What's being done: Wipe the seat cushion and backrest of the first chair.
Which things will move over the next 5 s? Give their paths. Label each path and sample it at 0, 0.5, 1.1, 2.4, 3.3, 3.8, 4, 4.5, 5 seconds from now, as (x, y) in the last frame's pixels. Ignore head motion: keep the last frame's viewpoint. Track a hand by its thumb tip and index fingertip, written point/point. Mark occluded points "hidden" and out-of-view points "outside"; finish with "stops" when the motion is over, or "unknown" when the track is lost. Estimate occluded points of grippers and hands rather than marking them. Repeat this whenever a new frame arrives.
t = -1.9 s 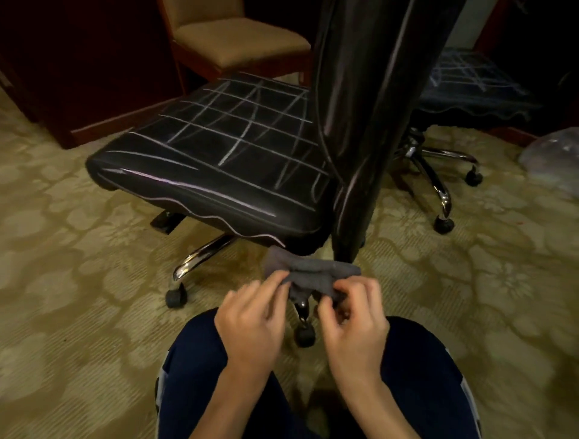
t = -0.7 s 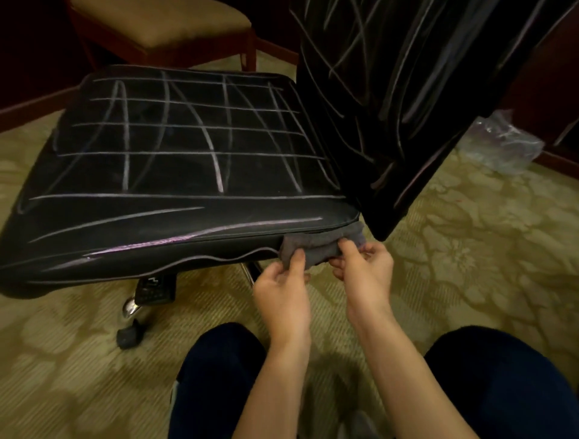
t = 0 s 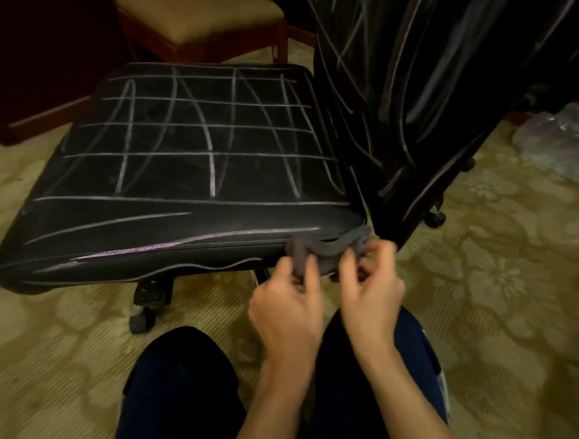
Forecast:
gray cleaning cloth: (327, 251) (280, 254) (286, 254) (280, 244) (163, 291) (239, 264) (121, 315) (162, 308) (194, 341)
black office chair with chalk marks: (199, 152) (199, 152) (199, 152) (199, 152) (199, 152) (199, 152) (199, 152) (199, 157) (186, 168)
left hand: (308, 255)/(305, 277) (262, 260)/(262, 277) (260, 257)/(266, 276) (256, 251)/(266, 268) (133, 301)/(153, 322) (214, 275)/(224, 288) (82, 335)/(108, 352) (138, 330)/(145, 335) (177, 347)/(185, 367)
right hand: (346, 250)/(352, 252) (298, 256)/(305, 255) (302, 252)/(320, 246) (297, 238)/(306, 235) (190, 284)/(198, 279) (258, 260)/(262, 254) (153, 306)/(155, 302) (185, 300)/(189, 294) (209, 333)/(223, 322)

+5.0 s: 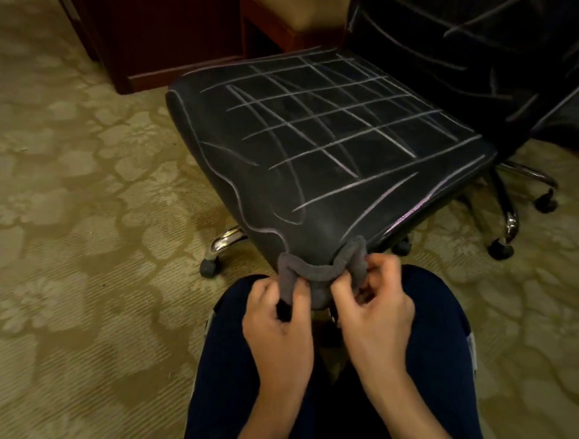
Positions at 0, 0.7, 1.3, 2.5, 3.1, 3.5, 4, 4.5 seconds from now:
gray cleaning cloth: (321, 275) (375, 273) (367, 270) (344, 240) (318, 232) (372, 231) (360, 231) (218, 217)
black office chair with chalk marks: (326, 136) (316, 135) (328, 132) (340, 131) (340, 136) (339, 132) (347, 134) (342, 131)
left hand: (301, 278)/(307, 296) (346, 283)/(322, 286) (378, 302)/(355, 284) (340, 258)/(329, 247) (308, 244)/(299, 231) (353, 242)/(354, 227) (340, 238)/(344, 223) (205, 221)/(203, 213)
right hand: (338, 272)/(355, 265) (395, 283)/(389, 264) (395, 276)/(387, 264) (367, 243)/(366, 239) (338, 234)/(335, 228) (394, 234)/(391, 223) (377, 231)/(378, 223) (239, 218)/(242, 214)

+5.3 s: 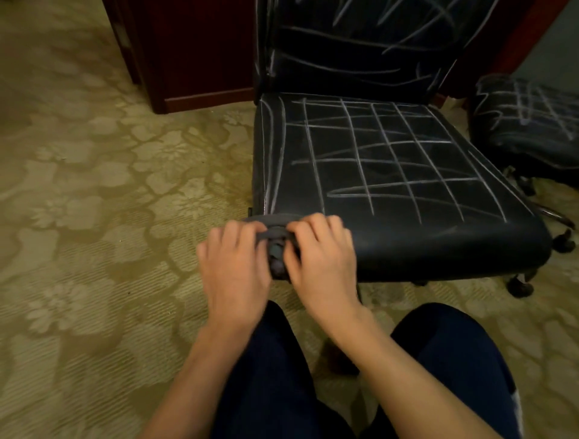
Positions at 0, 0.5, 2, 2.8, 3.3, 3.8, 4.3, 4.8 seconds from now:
gray cleaning cloth: (277, 238) (308, 229) (354, 271) (323, 236) (332, 257) (334, 250) (348, 246) (385, 250)
black office chair with chalk marks: (380, 163) (384, 162) (390, 164) (374, 162) (366, 165) (368, 163) (379, 167) (379, 168)
left hand: (260, 240)/(258, 232) (294, 222)/(292, 216) (338, 276)/(334, 267) (309, 231)/(310, 225) (318, 264)/(320, 250) (321, 254)/(324, 243) (333, 250)/(337, 239) (373, 237)/(378, 233)
right hand: (292, 241)/(295, 233) (322, 232)/(326, 224) (370, 274)/(366, 258) (338, 236)/(342, 227) (346, 260)/(347, 245) (348, 263)/(350, 246) (360, 257)/(360, 248) (396, 253)/(397, 248)

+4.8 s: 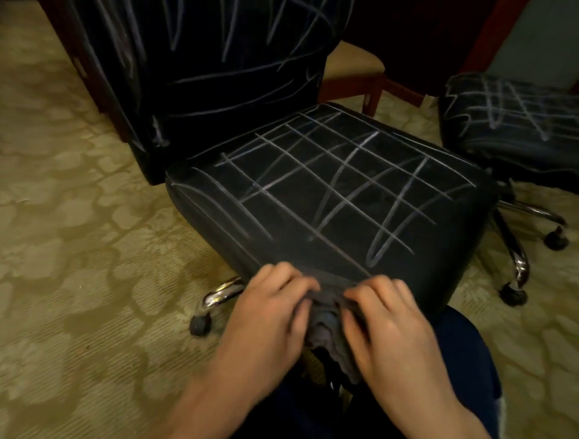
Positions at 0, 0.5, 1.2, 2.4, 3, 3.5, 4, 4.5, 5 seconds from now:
gray cleaning cloth: (326, 312) (386, 301) (405, 264) (444, 206) (473, 191) (475, 174) (433, 210) (410, 199) (356, 198)
black office chair with chalk marks: (330, 199) (331, 193) (340, 190) (323, 193) (332, 187) (332, 187) (332, 187) (321, 188) (318, 195)
left hand: (309, 299)/(317, 291) (375, 285)/(377, 283) (404, 252)/(390, 254) (432, 200)/(436, 199) (463, 183)/(467, 181) (464, 165)/(471, 161) (427, 200)/(428, 201) (402, 188)/(406, 186) (344, 185)/(349, 182)
right hand: (339, 314)/(341, 307) (402, 300)/(399, 297) (409, 268)/(404, 262) (453, 227)/(452, 222) (486, 199)/(479, 197) (489, 175)/(485, 173) (443, 226)/(448, 221) (425, 205)/(426, 202) (368, 196)/(367, 188)

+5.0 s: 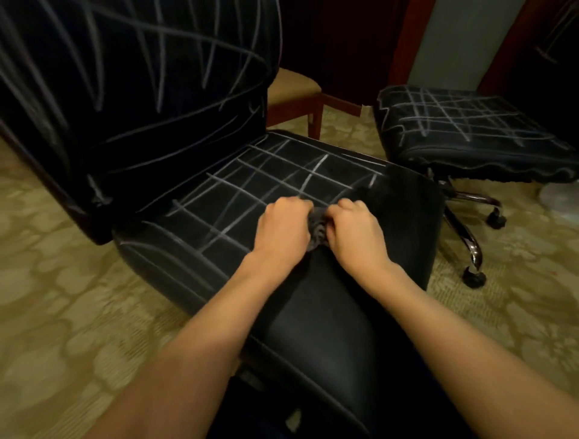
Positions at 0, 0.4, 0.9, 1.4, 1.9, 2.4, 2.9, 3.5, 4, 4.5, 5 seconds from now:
gray cleaning cloth: (318, 227) (276, 317) (245, 318) (213, 322) (172, 285) (136, 239) (136, 219) (220, 234) (296, 260) (326, 223) (382, 173)
black office chair with chalk marks: (280, 226) (282, 229) (288, 225) (283, 230) (281, 222) (281, 222) (281, 222) (290, 227) (283, 228) (283, 224) (297, 240)
left hand: (303, 217)/(308, 213) (255, 309)/(267, 300) (223, 324)/(232, 302) (194, 333)/(201, 314) (148, 295)/(158, 284) (118, 249)/(126, 237) (111, 220)/(123, 209) (201, 223)/(214, 218) (276, 251)/(286, 254) (305, 216)/(312, 224) (374, 160)/(385, 160)
right hand: (329, 223)/(326, 215) (291, 313)/(288, 308) (257, 313)/(251, 308) (224, 324)/(220, 319) (180, 284)/(180, 278) (150, 235)/(149, 231) (150, 212)/(145, 204) (234, 226)/(234, 227) (309, 260)/(308, 261) (340, 227)/(338, 234) (391, 179)/(392, 179)

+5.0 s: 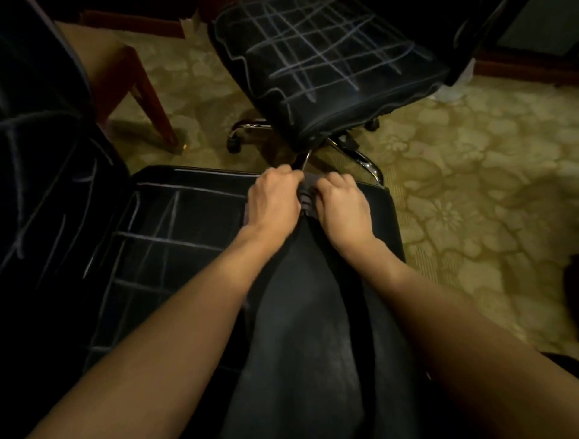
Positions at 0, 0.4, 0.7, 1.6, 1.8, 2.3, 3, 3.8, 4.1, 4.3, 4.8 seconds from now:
gray cleaning cloth: (307, 196) (326, 238) (311, 200) (255, 176) (303, 175) (217, 179) (242, 178) (268, 231) (275, 223) (288, 255) (270, 286)
black office chair with chalk marks: (249, 308) (248, 310) (248, 310) (248, 310) (248, 310) (254, 304) (260, 297) (255, 314) (257, 309) (257, 309) (256, 318)
left hand: (291, 186)/(301, 175) (304, 236)/(311, 234) (290, 198)/(298, 192) (237, 166)/(246, 158) (287, 168)/(294, 162) (193, 173)/(201, 168) (222, 170)/(229, 161) (243, 235)/(253, 229) (252, 225)/(263, 216) (267, 255)/(276, 250) (253, 292)/(257, 285)
right hand: (320, 198)/(320, 195) (343, 241)/(344, 242) (326, 204)/(324, 202) (272, 164)/(268, 161) (316, 170)/(313, 170) (232, 165)/(228, 162) (251, 168)/(251, 162) (285, 235)/(287, 233) (291, 220)/(297, 220) (305, 253)/(310, 251) (289, 281)/(293, 280)

